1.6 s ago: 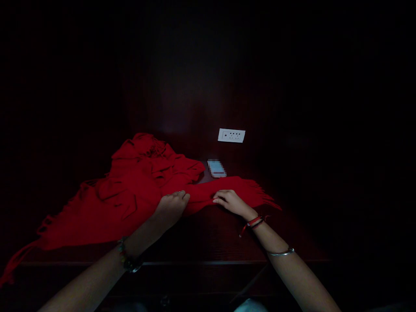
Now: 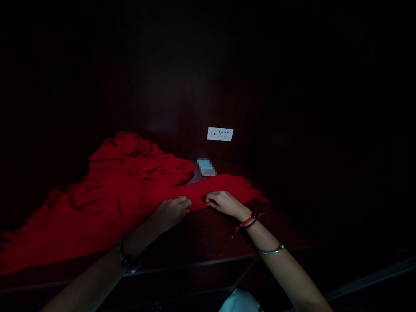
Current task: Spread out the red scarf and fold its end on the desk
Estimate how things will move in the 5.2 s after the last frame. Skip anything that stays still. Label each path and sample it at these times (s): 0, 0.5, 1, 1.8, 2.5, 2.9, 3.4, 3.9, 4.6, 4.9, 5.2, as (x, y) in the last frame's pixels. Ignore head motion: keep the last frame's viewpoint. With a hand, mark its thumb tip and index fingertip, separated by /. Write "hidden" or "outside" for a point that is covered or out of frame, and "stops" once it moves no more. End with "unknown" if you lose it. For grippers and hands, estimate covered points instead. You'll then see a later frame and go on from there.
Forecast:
red fringed scarf: (133, 191) (132, 188) (132, 189) (132, 187) (134, 186) (132, 188) (126, 193) (125, 190) (127, 196) stops
left hand: (188, 210)/(188, 211) (194, 215)/(200, 204) (199, 196)/(201, 189) (206, 201)/(215, 193) (212, 199)/(219, 192) (186, 210)/(192, 200) (166, 220)/(169, 217) (147, 205)/(155, 202) (170, 227)/(184, 220) (173, 221)/(182, 218) (177, 216)/(183, 212)
right hand: (209, 203)/(207, 204) (213, 214)/(207, 212) (213, 215)/(207, 213) (222, 212)/(219, 203) (223, 211)/(219, 204) (224, 211)/(220, 204) (198, 220)/(193, 218) (205, 216)/(198, 214) (211, 218)/(207, 215) (217, 216)/(215, 216) (207, 220)/(206, 217)

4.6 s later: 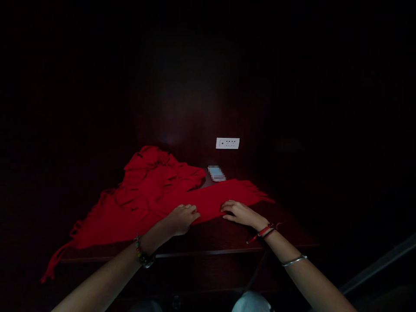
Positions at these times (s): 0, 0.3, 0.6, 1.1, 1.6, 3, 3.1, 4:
left hand: (188, 222)/(199, 217) (190, 217)/(197, 215) (193, 213)/(198, 211) (196, 211)/(196, 211) (187, 214)/(193, 213) (184, 207)/(180, 210) (184, 206)/(182, 209) (193, 222)/(190, 218)
right hand: (222, 216)/(218, 214) (227, 214)/(225, 215) (218, 218)/(218, 215) (211, 218)/(210, 211) (219, 210)/(214, 210) stops

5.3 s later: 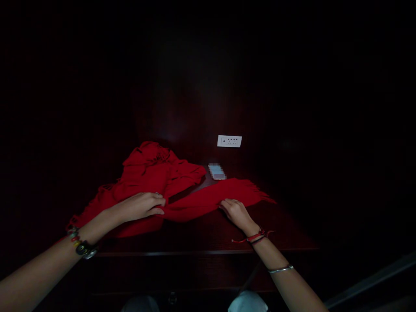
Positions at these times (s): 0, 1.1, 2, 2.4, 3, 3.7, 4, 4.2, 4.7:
left hand: (165, 210)/(160, 212) (174, 224)/(185, 216) unknown
right hand: (220, 207)/(221, 208) (221, 221)/(212, 217) (221, 219)/(211, 212) (223, 220)/(213, 213) (221, 221)/(210, 214) (220, 221)/(212, 213) (220, 223)/(210, 216) (222, 225)/(210, 217) (214, 219)/(211, 207)

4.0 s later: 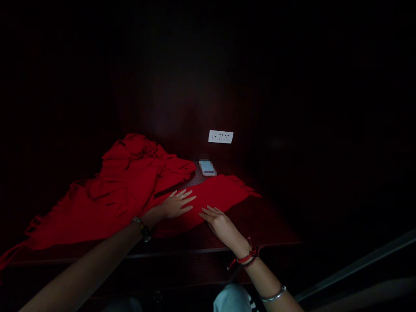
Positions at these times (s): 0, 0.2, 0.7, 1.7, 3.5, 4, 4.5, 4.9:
left hand: (190, 208)/(195, 198) (187, 206)/(191, 195) (188, 203)/(193, 194) (192, 196)/(198, 188) (158, 229)/(167, 219) (178, 187)/(182, 187) unknown
right hand: (208, 221)/(197, 214) (210, 223)/(198, 216) (201, 217)/(200, 205) (194, 212)/(199, 200) (196, 226)/(192, 225) (221, 195)/(218, 192) (228, 194)/(228, 187) (240, 193)/(240, 187)

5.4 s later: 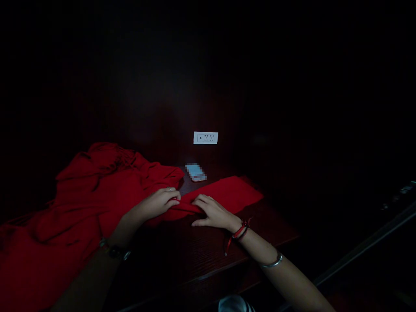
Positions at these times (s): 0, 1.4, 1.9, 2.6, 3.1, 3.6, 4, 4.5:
left hand: (179, 201)/(178, 204) (180, 204)/(179, 208) (176, 204)/(174, 210) (178, 216)/(169, 223) (187, 209)/(190, 214) (193, 212)/(195, 199) (206, 211)/(213, 203) (193, 218)/(200, 203)
right hand: (192, 226)/(190, 208) (199, 208)/(197, 206) (204, 210)/(202, 207) (220, 217)/(215, 212) (215, 226)/(210, 224) (218, 229)/(208, 222) stops

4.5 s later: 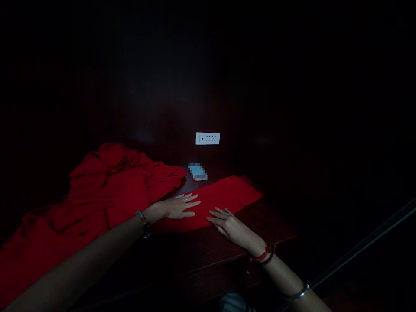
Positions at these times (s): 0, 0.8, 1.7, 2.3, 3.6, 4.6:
left hand: (194, 214)/(201, 201) (178, 217)/(186, 204) (186, 218)/(194, 203) (170, 219)/(177, 207) (172, 198)/(172, 195) (158, 209)/(170, 197)
right hand: (216, 226)/(206, 219) (193, 239)/(185, 232) (220, 220)/(218, 206) (193, 230)/(188, 224) (197, 226)/(192, 225) (198, 231)/(187, 224)

